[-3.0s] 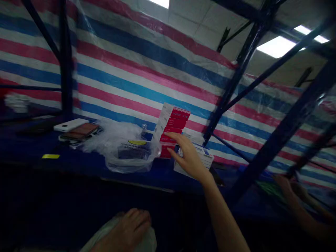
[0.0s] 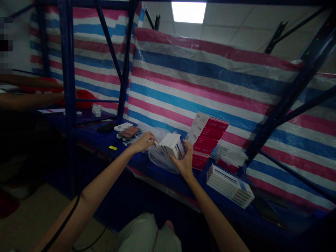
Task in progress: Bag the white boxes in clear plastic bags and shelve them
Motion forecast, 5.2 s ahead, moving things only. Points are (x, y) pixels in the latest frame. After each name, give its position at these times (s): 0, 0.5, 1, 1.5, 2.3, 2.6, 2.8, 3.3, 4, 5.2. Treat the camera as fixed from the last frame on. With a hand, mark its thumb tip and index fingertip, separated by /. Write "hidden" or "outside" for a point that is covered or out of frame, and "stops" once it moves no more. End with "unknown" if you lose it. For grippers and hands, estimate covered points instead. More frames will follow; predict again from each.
stack of white boxes: (172, 146) (175, 148) (174, 149) (167, 146) (163, 154) (163, 154) (162, 155) (161, 156) (160, 157) (159, 158)
clear plastic bag with yellow logo: (162, 157) (163, 157) (161, 157) (160, 154) (159, 158) (161, 161) (161, 162) (160, 163) stops
left hand: (157, 144)/(156, 146) (162, 140)/(159, 144) (164, 138)/(166, 132) (159, 134)/(161, 131) (160, 138)/(161, 131) (162, 153)/(167, 136) (160, 158)/(165, 143) (158, 157)/(160, 146) (156, 156)/(158, 146) (155, 158)/(157, 148)
right hand: (171, 154)/(184, 141) (175, 156)/(186, 145) (172, 159)/(182, 146) (165, 152)/(170, 137) (171, 159)/(175, 148) (177, 159)/(176, 164) (174, 161)/(180, 168) (173, 159)/(176, 165) (170, 165)/(173, 169) (174, 162)/(174, 164)

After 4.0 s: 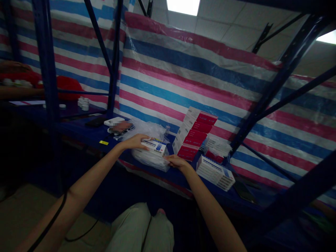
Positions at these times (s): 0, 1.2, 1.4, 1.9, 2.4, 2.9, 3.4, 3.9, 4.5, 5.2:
clear plastic bag with yellow logo: (152, 157) (152, 158) (152, 157) (152, 152) (151, 152) (150, 146) (156, 140) (156, 148) (160, 149) (161, 150)
left hand: (149, 150)/(152, 140) (148, 151)/(151, 141) (149, 151)/(151, 143) (149, 150)/(151, 143) (142, 136)/(141, 138) (148, 117)/(149, 122) (149, 102)/(152, 103) (172, 114)/(170, 115) (161, 114)/(160, 114) (171, 129)/(172, 122)
right hand: (163, 157)/(165, 161) (167, 154)/(167, 156) (165, 159)/(166, 160) (170, 139)/(169, 142) (162, 155)/(169, 142) (164, 143)/(165, 140) (182, 113)/(180, 110) (159, 114)/(157, 114) (169, 114)/(165, 119) (173, 120)/(171, 124)

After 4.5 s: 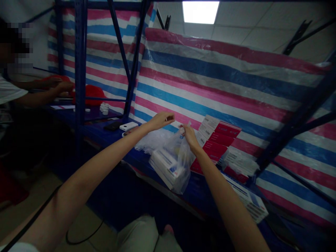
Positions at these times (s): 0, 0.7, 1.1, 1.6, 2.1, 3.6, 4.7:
left hand: (176, 122)/(174, 122) (185, 139)/(187, 131) (182, 134)/(181, 141) (181, 136)/(183, 138) (157, 145)/(160, 147) (173, 156)/(177, 152) (161, 143)/(162, 143)
right hand: (184, 123)/(179, 128) (189, 130)/(186, 133) (188, 137)/(182, 137) (188, 139)/(181, 136) (198, 170)/(193, 168) (178, 157)/(175, 155) unknown

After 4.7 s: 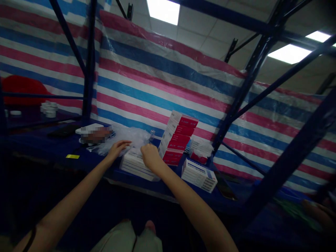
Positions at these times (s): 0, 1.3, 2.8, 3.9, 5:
clear plastic bag: hidden hidden (134, 136) (125, 157) (133, 151)
left hand: (129, 143)/(131, 142) (130, 161)/(133, 153) (135, 145)/(136, 145) (112, 176)/(115, 186) (120, 154)/(127, 147)

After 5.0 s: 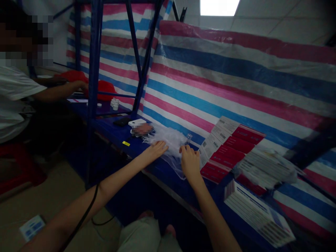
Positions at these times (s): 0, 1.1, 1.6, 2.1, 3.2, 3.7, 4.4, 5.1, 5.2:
stack of white boxes: (258, 213) (258, 213) (258, 213) (258, 213) (180, 148) (170, 146) (158, 148) stops
clear plastic bag: (172, 153) (176, 152) (181, 163) hidden (164, 165) (159, 162) (156, 153) (161, 146) (160, 145)
right hand: (185, 155)/(181, 151) (200, 163)/(188, 157) (195, 176)/(186, 166) (237, 182)/(234, 168) (179, 163)/(198, 139) (169, 159)/(185, 143) (160, 157)/(161, 139) (179, 152)/(179, 150) (181, 150)/(181, 152)

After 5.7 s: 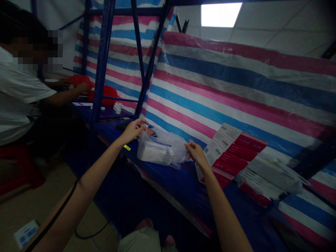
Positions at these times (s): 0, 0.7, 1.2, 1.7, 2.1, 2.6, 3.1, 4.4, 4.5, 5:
left hand: (147, 127)/(148, 125) (165, 129)/(171, 129) (159, 133)/(156, 133) (169, 137)/(169, 136) (164, 130)/(164, 132) (167, 133)/(166, 134) (158, 134)/(160, 135) (158, 140)/(162, 135) (158, 142)/(160, 140) (153, 130)/(153, 134)
right hand: (184, 144)/(187, 149) (161, 133)/(160, 130) (162, 133)/(163, 136) (164, 128)/(163, 133) (165, 132)/(163, 132) (160, 138)/(160, 138) (161, 134)/(158, 137) (164, 139)/(158, 141) (163, 139)/(157, 138) (164, 148)/(158, 144)

